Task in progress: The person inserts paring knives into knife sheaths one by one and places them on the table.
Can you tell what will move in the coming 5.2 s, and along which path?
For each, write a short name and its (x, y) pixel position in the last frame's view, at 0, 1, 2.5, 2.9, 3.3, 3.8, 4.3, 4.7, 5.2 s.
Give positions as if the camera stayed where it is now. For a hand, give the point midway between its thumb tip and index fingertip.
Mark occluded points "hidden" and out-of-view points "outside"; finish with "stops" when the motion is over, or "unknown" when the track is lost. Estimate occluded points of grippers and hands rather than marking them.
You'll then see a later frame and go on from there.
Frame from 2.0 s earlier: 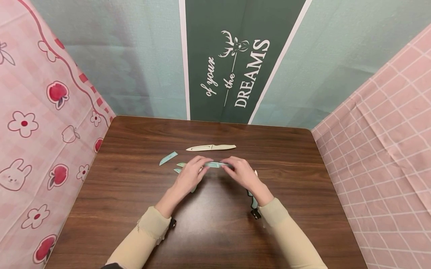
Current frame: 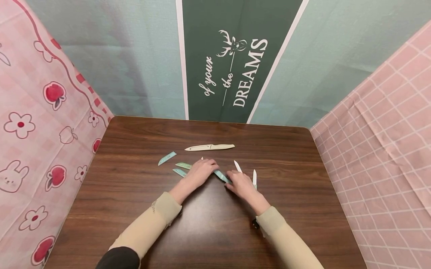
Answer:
left hand: (220, 170) (221, 172) (196, 161) (187, 162) (186, 163) stops
right hand: (230, 183) (230, 186) (212, 171) (203, 168) (196, 167) (195, 168) stops

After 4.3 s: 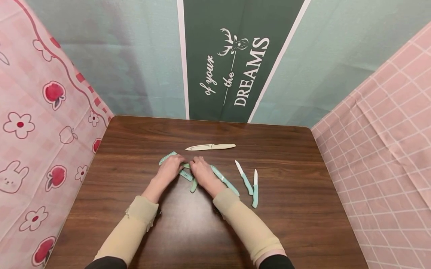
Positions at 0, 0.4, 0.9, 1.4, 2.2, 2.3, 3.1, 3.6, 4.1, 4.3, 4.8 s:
green-handled paring knife: (195, 182) (195, 182) (195, 182) (195, 182) (195, 182) (195, 182) (196, 176) (200, 175) (201, 174) (201, 175) (208, 167)
right hand: (197, 168) (196, 168) (194, 166) (197, 164) (205, 166) (205, 170) (202, 178) (204, 178) (205, 178) (206, 176) (212, 169)

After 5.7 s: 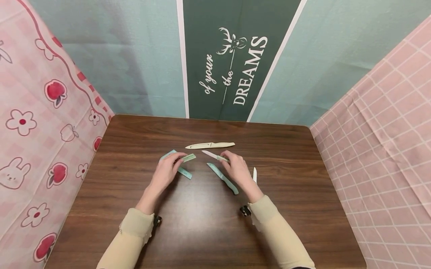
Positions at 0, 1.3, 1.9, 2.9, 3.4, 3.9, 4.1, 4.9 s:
green knife sheath: (188, 158) (191, 156) (193, 158) (195, 159) (198, 159) stops
green-handled paring knife: (218, 158) (214, 161) (213, 162) stops
left hand: (188, 158) (191, 155) (193, 156) (196, 157) (198, 157) stops
right hand: (224, 159) (220, 162) (219, 163) stops

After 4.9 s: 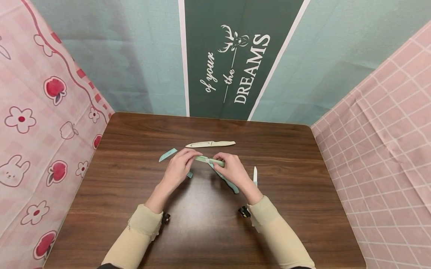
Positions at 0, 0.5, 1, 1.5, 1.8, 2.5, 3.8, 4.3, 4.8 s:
green knife sheath: (201, 158) (202, 159) (200, 160) (200, 161) (200, 162) (201, 169) stops
green-handled paring knife: (210, 161) (210, 161) (209, 162) (207, 165) (207, 168) (206, 176) stops
left hand: (202, 157) (204, 157) (202, 161) (200, 160) (200, 161) (203, 165) stops
right hand: (217, 163) (217, 163) (216, 165) (214, 168) (212, 172) (210, 180) (210, 184) stops

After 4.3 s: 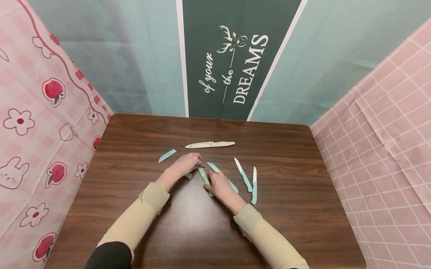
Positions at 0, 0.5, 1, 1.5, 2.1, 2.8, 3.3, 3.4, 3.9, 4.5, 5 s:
green knife sheath: (201, 172) (201, 172) (200, 170) (200, 168) (197, 163) stops
left hand: (205, 168) (205, 168) (203, 166) (202, 163) (185, 162) (183, 169) (184, 172) (184, 173) (185, 177) (190, 177) (194, 177)
right hand: (209, 184) (209, 184) (209, 183) (209, 182) (205, 176) (191, 176) (191, 176) (192, 177) (194, 179) (197, 176) (205, 175)

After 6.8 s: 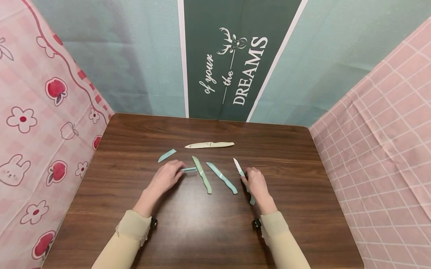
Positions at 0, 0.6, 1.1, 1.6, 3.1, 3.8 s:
blue knife sheath: (188, 170) (188, 169) (187, 169) (187, 168) (197, 160) (199, 162)
blue-handled paring knife: (242, 175) (242, 174) (241, 170) (240, 166) (227, 168) (225, 170)
left hand: (187, 172) (187, 171) (187, 170) (186, 167) (196, 159) (198, 160)
right hand: (248, 178) (248, 177) (248, 172) (245, 168) (233, 171) (230, 172)

